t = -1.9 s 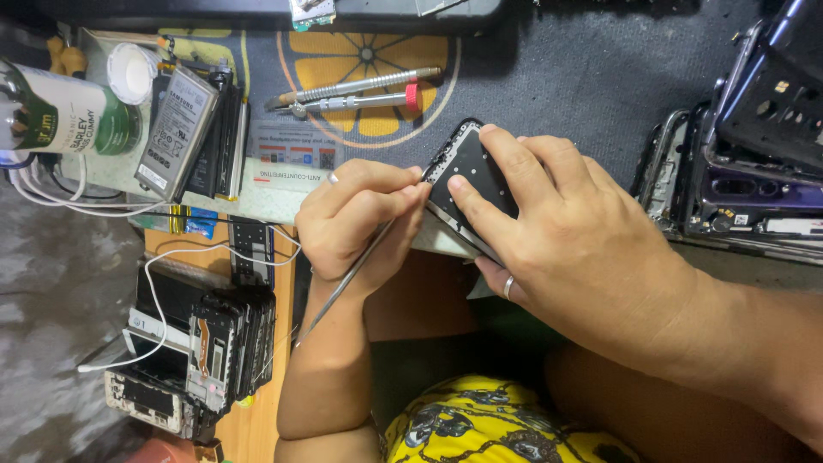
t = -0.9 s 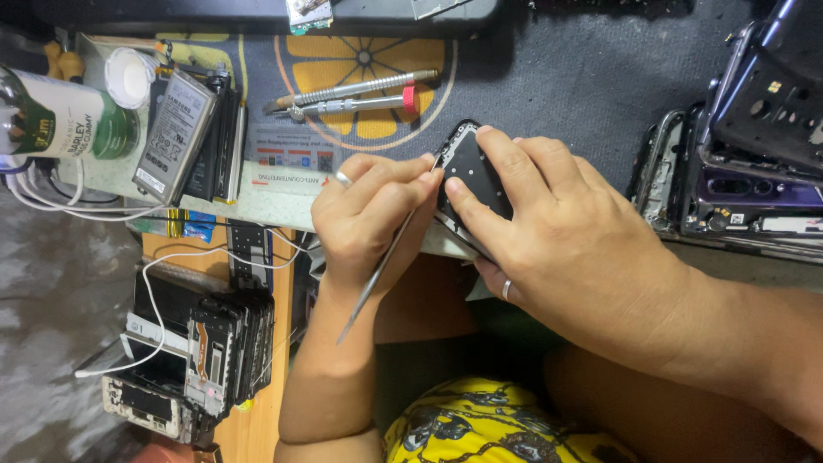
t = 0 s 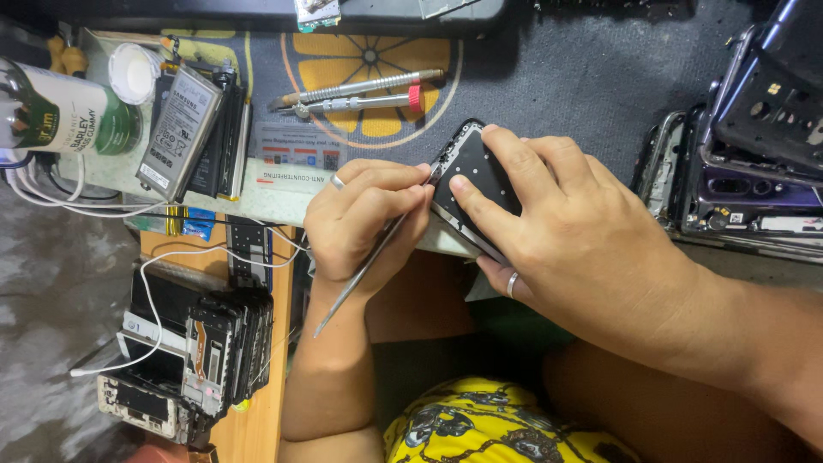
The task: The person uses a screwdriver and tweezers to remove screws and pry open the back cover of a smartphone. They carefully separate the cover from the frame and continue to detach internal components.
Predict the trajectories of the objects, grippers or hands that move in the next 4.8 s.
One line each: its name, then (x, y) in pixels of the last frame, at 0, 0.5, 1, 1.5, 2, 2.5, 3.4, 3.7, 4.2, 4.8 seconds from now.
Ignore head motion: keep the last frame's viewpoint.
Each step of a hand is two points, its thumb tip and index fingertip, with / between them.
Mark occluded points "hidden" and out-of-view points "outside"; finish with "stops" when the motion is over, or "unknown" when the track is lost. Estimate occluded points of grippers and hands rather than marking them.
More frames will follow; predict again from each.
right hand: (496, 254)/(461, 179) (499, 263)/(464, 182) (500, 266)/(464, 183) (499, 254)/(461, 178) (498, 254)/(460, 178) (500, 257)/(464, 177) (497, 257)/(460, 178) (498, 259)/(463, 179) (499, 260)/(463, 179) (503, 270)/(467, 184)

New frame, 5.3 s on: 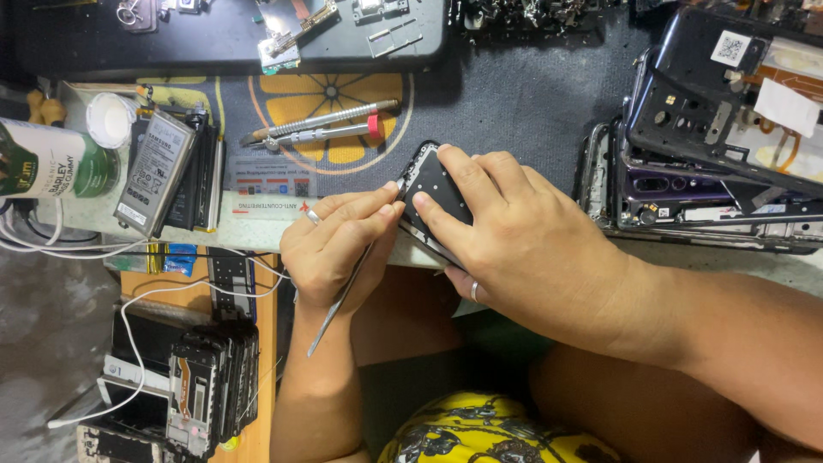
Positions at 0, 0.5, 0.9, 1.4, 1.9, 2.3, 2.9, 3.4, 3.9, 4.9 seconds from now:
metal tweezers: (352, 279) (351, 277) (355, 275) (347, 277) (357, 287) (350, 289) (343, 289) (344, 290) (350, 284) (317, 270)
black and silver smartphone frame: (471, 225) (471, 225) (472, 225) (472, 224) (492, 236) (490, 240) (482, 237) (484, 240) (488, 243) (468, 243)
left hand: (399, 203)/(385, 217) (401, 198)/(384, 211) (403, 200)/(387, 210) (400, 201)/(381, 213) (405, 206)/(393, 223) (407, 202)/(391, 218) (412, 188)/(394, 202) (411, 200)/(391, 207) (395, 208)/(380, 226) (383, 223)/(366, 233)
right hand: (468, 275)/(425, 198) (466, 277)/(424, 197) (466, 277)/(424, 197) (465, 277)/(428, 199) (426, 187)/(405, 172) (418, 178)/(422, 176) (416, 186)/(436, 189) (405, 180)/(425, 180) (412, 179)/(414, 166) (481, 273)/(457, 174)

